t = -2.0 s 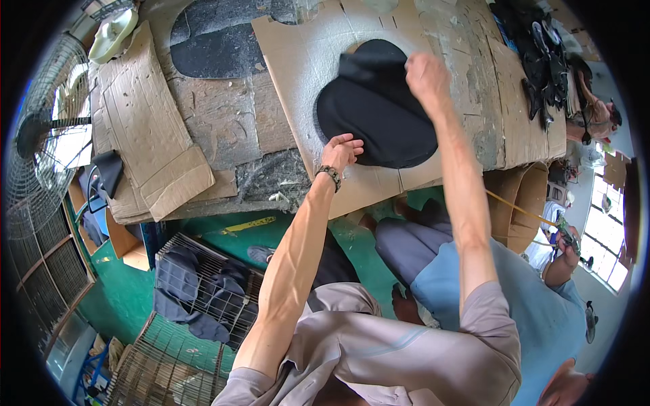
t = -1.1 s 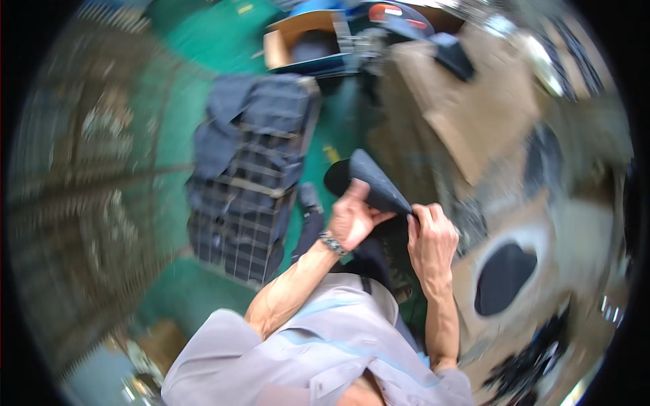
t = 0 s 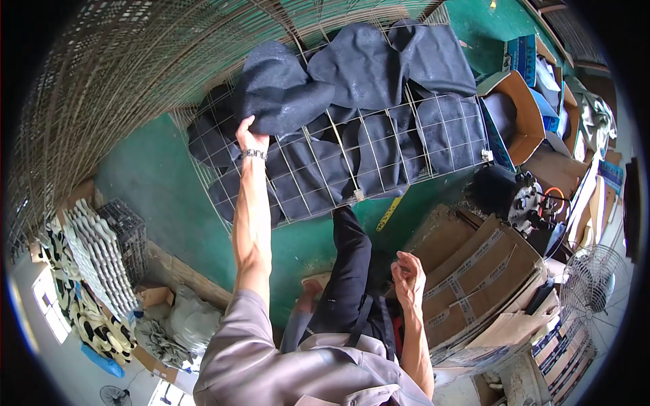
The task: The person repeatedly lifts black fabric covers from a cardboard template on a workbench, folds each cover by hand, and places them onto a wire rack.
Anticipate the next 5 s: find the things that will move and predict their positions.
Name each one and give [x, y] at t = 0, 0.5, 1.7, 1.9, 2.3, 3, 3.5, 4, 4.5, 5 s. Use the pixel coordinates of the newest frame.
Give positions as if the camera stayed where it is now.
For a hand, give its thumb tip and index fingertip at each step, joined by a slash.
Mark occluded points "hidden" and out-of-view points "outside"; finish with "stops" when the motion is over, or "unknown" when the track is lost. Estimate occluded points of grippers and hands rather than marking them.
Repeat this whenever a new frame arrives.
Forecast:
black fabric cover: [279, 89] [292, 102] stops
black fabric cover: [412, 391] [412, 391] [412, 391] [412, 391] [419, 391] outside [416, 356] [204, 234] [197, 148] [223, 149]
left hand: [248, 115]/[252, 108] [340, 196]/[332, 187] [437, 346]/[439, 336] [419, 369]/[420, 361] [408, 379]/[410, 377] [465, 398]/outside [386, 339]/[396, 331] [206, 234]/[204, 210] [209, 177]/[206, 167] [247, 162]/[246, 166]
right hand: [394, 263]/[399, 254] [394, 291]/[399, 279] [409, 378]/[407, 379] [411, 379]/[410, 382] [410, 380]/[410, 378] outside [406, 359]/[411, 356] [346, 280]/[348, 267] [352, 271]/[353, 262] [372, 278]/[375, 271]

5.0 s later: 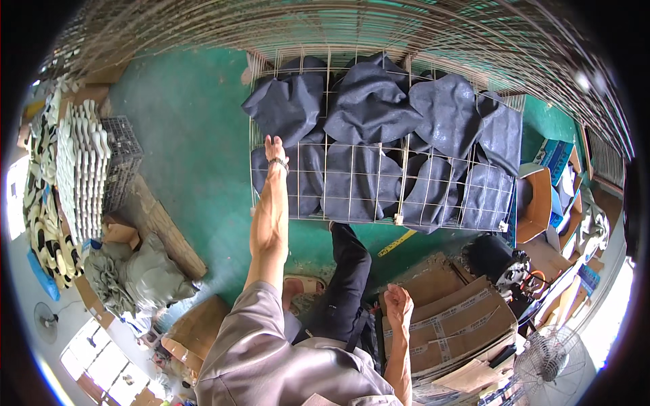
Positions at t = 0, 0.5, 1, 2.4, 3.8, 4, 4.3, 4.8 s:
black fabric cover: [356, 386] [356, 386] [356, 386] outside [229, 213] [246, 190] [272, 178] [269, 181]
left hand: [277, 136]/[270, 139] [327, 223]/[327, 215] [386, 256]/[384, 246] [387, 400]/[377, 395] [224, 240]/[219, 217] [240, 224]/[236, 212] [269, 219]/[252, 215] [263, 209]/[263, 206]
right hand: [388, 293]/[391, 286] [390, 328]/[393, 320] [381, 368]/[382, 363] outside [266, 231]/[262, 222] [270, 220]/[266, 211] [314, 247]/[313, 235] [367, 311]/[371, 304]

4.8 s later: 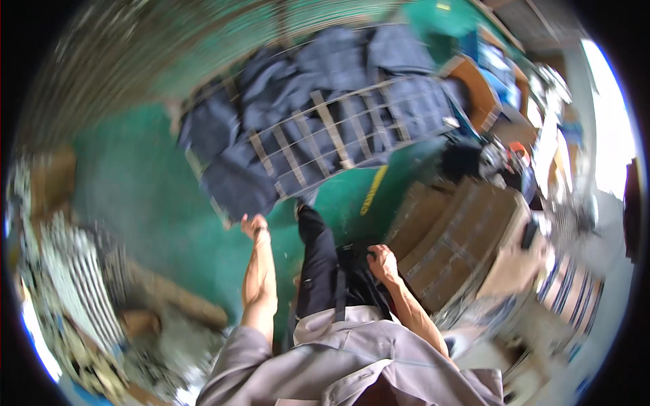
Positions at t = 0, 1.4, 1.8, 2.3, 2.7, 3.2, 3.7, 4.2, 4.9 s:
black fabric cover: hidden [437, 358] [464, 376] [489, 349] [423, 252] [317, 142] [306, 158] [295, 154] [295, 154]
left hand: [247, 214]/[247, 212] [434, 344]/[435, 344] [432, 347]/[431, 339] [485, 333]/[482, 333] [414, 239]/[414, 234] [293, 175]/[290, 166] [292, 197]/[275, 198] [278, 185]/[271, 187] [366, 191]/[358, 186]
right hand: [369, 256]/[371, 248] [424, 351]/[423, 351] [458, 385]/[457, 385] [488, 361]/[490, 362] [445, 274]/[447, 269] [338, 183]/[337, 174] [363, 223]/[364, 213] [378, 254]/[382, 244] [427, 312]/[427, 307]

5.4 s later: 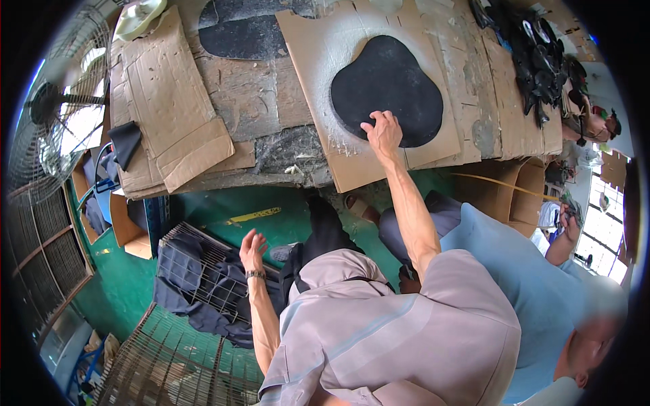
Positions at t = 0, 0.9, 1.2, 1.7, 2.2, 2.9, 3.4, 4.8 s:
black fabric cover: [386, 91] outside [224, 181] [201, 312] [213, 297] [223, 287] stops
black fabric cover: hidden [385, 94] [385, 94] [385, 94] [385, 94] [385, 94] [385, 94] [389, 81]
left hand: [256, 235]/[254, 230] [314, 65]/[367, 69] [213, 213]/[210, 192] [198, 327]/[192, 324] [235, 291]/[234, 288] [253, 272]/[251, 265] [248, 279]/[247, 276] [360, 120]/[355, 111]
right hand: [366, 123]/[373, 116] [398, 10]/[399, 2] [243, 205]/[231, 197] [190, 311]/[186, 312] [216, 302]/[212, 305] [244, 266]/[238, 267] [252, 259]/[249, 253] [411, 70]/[411, 74]

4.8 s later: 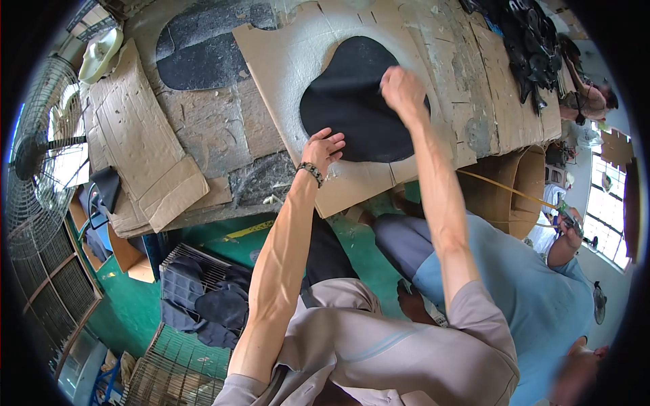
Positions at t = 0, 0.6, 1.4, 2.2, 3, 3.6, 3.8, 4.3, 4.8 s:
black fabric cover: [361, 91] [206, 112] [171, 318] [180, 281] stops
wire rack shelf: hidden hidden hidden hidden outside [228, 345] [221, 336] [207, 310] [207, 310]
left hand: [332, 141]/[327, 129] [196, 189]/[247, 155] [178, 327]/[178, 328] [198, 308]/[199, 305] outside [235, 315]/[231, 316] [221, 303]/[216, 300] [241, 295]/[238, 290] [284, 205]/[285, 192]
right hand: [383, 77]/[384, 82] [230, 167]/[222, 154] [184, 326]/[177, 319] [219, 292]/[215, 286] [212, 296]/[210, 287] [236, 290]/[232, 281] [247, 273]/[244, 262] [309, 177]/[317, 168] [333, 143]/[342, 133]

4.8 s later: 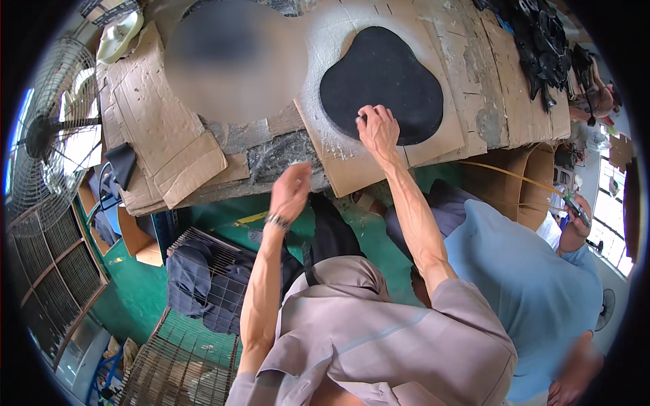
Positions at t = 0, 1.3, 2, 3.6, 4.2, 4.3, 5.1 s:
black fabric cover: [381, 86] [253, 168] [196, 269] [206, 273] stops
wire rack shelf: [215, 284] [215, 284] [215, 284] [219, 305] [212, 302] [216, 298] [225, 288]
left hand: [307, 178]/[308, 165] [210, 237]/[205, 218] [180, 320]/[178, 318] [230, 265]/[221, 268] [246, 263]/[230, 264] [242, 265]/[227, 264] [258, 241]/[253, 231]
right hand: [357, 122]/[366, 113] [216, 237]/[199, 227] [207, 302]/[197, 295] [172, 248]/[174, 244] [188, 241]/[186, 229] [208, 254]/[204, 243] [365, 107]/[369, 103]

